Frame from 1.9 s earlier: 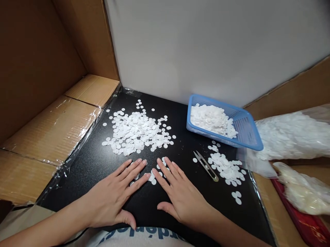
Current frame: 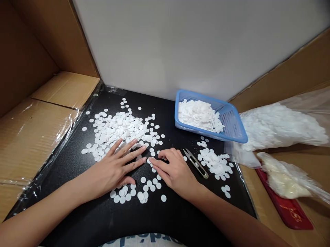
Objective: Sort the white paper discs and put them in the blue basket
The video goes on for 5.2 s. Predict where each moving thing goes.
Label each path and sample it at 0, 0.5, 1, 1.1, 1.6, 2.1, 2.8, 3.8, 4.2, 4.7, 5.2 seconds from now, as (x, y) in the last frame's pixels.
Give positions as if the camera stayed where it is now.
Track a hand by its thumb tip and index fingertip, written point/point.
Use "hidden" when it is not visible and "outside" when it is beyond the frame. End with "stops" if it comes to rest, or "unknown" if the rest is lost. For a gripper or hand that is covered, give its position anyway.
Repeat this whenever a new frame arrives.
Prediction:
white paper disc: hidden hidden hidden hidden (137, 155) (137, 155) (138, 156) (158, 150) (198, 154) hidden hidden
left hand: (138, 181)/(149, 159) (131, 177)/(141, 150) (139, 159)/(144, 159) (139, 157)/(141, 159) (135, 151)/(135, 154) (123, 143)/(124, 141) (132, 162)/(134, 166) (162, 149)/(159, 153) (143, 153)/(143, 154) (132, 162)/(133, 163) (132, 164)/(132, 168)
right hand: (155, 164)/(149, 160) (150, 177)/(146, 171) (154, 166)/(144, 166) (153, 166)/(146, 165) (150, 182)/(146, 177) (155, 172)/(152, 174) (158, 173)/(146, 173) (161, 152)/(154, 155) (201, 154)/(195, 156) (187, 160)/(183, 161) (135, 172)/(135, 170)

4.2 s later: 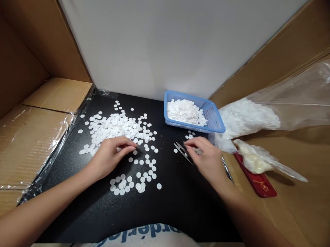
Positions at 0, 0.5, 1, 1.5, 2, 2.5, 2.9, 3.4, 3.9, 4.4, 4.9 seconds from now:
white paper disc: hidden (130, 161) (133, 161) (188, 143) hidden hidden hidden hidden hidden hidden hidden
left hand: (138, 148)/(138, 149) (129, 159)/(130, 159) (129, 160)/(129, 163) (129, 152)/(133, 151) (135, 150)/(135, 152) (139, 155)/(140, 161) (134, 146)/(138, 148) (135, 147)/(139, 149) (136, 147)/(141, 148) (134, 147)/(139, 146) (136, 152)/(140, 155)
right hand: (188, 144)/(183, 147) (177, 151)/(174, 153) (132, 166)/(132, 164) (190, 140)/(189, 144) (158, 150)/(157, 150) (159, 151)/(158, 157) (163, 150)/(162, 152) (159, 159)/(161, 164) (157, 152)/(156, 154) (167, 150)/(159, 152) (161, 155)/(152, 151)

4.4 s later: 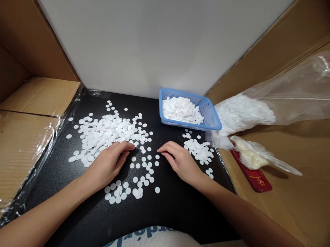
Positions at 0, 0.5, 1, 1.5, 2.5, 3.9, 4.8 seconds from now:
left hand: (129, 152)/(134, 150) (131, 157)/(136, 160) (142, 189)/(152, 177) (134, 192)/(146, 191) (124, 159)/(138, 151) (129, 158)/(138, 157) (125, 157)/(136, 155)
right hand: (164, 152)/(156, 155) (158, 158)/(149, 154) (151, 159)/(147, 161) (143, 154)/(144, 155) (137, 161)/(139, 165) (144, 157)/(140, 159) (151, 148)/(144, 151)

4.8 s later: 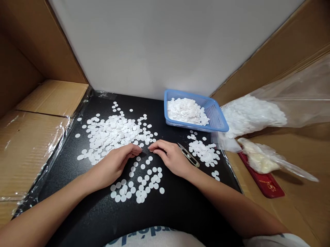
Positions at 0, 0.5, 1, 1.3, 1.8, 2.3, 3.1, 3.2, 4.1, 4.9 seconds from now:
batch of white paper discs: (137, 187) (137, 187) (137, 187) (137, 187) (137, 187) (139, 193) (136, 201) (138, 199) stops
white paper disc: hidden hidden hidden (149, 174) (193, 148) hidden hidden hidden hidden hidden
left hand: (130, 156)/(141, 154) (128, 171)/(138, 170) (140, 177)/(141, 178) (147, 168)/(148, 173) (111, 160)/(118, 160) (127, 199)/(136, 180) (106, 185)/(118, 179) (112, 190)/(125, 183) (127, 184)/(134, 161) (135, 157)/(135, 162)
right hand: (155, 148)/(149, 150) (148, 165)/(142, 168) (173, 156)/(170, 159) (157, 172)/(155, 167) (194, 144)/(194, 148) (147, 184)/(134, 172) (149, 195)/(134, 187) (147, 184)/(135, 177) (152, 166)/(142, 160) (148, 155)/(146, 158)

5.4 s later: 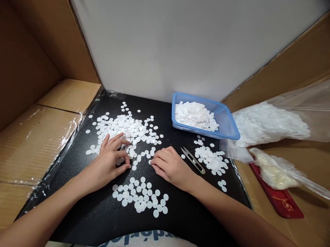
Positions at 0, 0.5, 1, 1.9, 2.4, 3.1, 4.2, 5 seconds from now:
white paper disc: hidden hidden (132, 159) (139, 158) (135, 159) (143, 167) hidden hidden
white paper disc: hidden hidden hidden (140, 158) (170, 142) (195, 143) hidden hidden
left hand: (129, 162)/(126, 165) (125, 151)/(127, 155) (138, 164)/(131, 160) (138, 161)/(136, 159) (135, 158)/(136, 161) (141, 166)/(139, 171) (135, 165)/(131, 167) (135, 171)/(130, 168)
right hand: (153, 162)/(151, 165) (141, 159)/(136, 160) (130, 159)/(135, 160) (139, 157)/(141, 157) (173, 145)/(168, 143) (199, 145)/(193, 146) (156, 154)/(150, 152) (142, 164)/(144, 166)

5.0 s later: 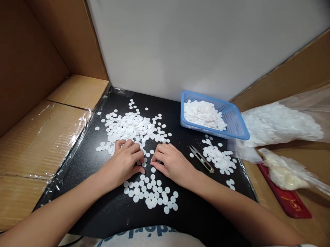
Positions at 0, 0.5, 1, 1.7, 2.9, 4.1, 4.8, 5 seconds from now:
left hand: (144, 168)/(140, 164) (144, 165)/(143, 165) (136, 157)/(134, 156) (141, 163)/(138, 165) (126, 145)/(126, 149) (135, 153)/(135, 156) (141, 158)/(141, 159) (140, 157)/(140, 157)
right hand: (152, 161)/(154, 163) (152, 156)/(153, 157) (175, 158)/(169, 159) (166, 158)/(155, 148) (148, 212)/(137, 174) (147, 158)/(144, 157) (153, 157)/(154, 159) (155, 153)/(150, 153)

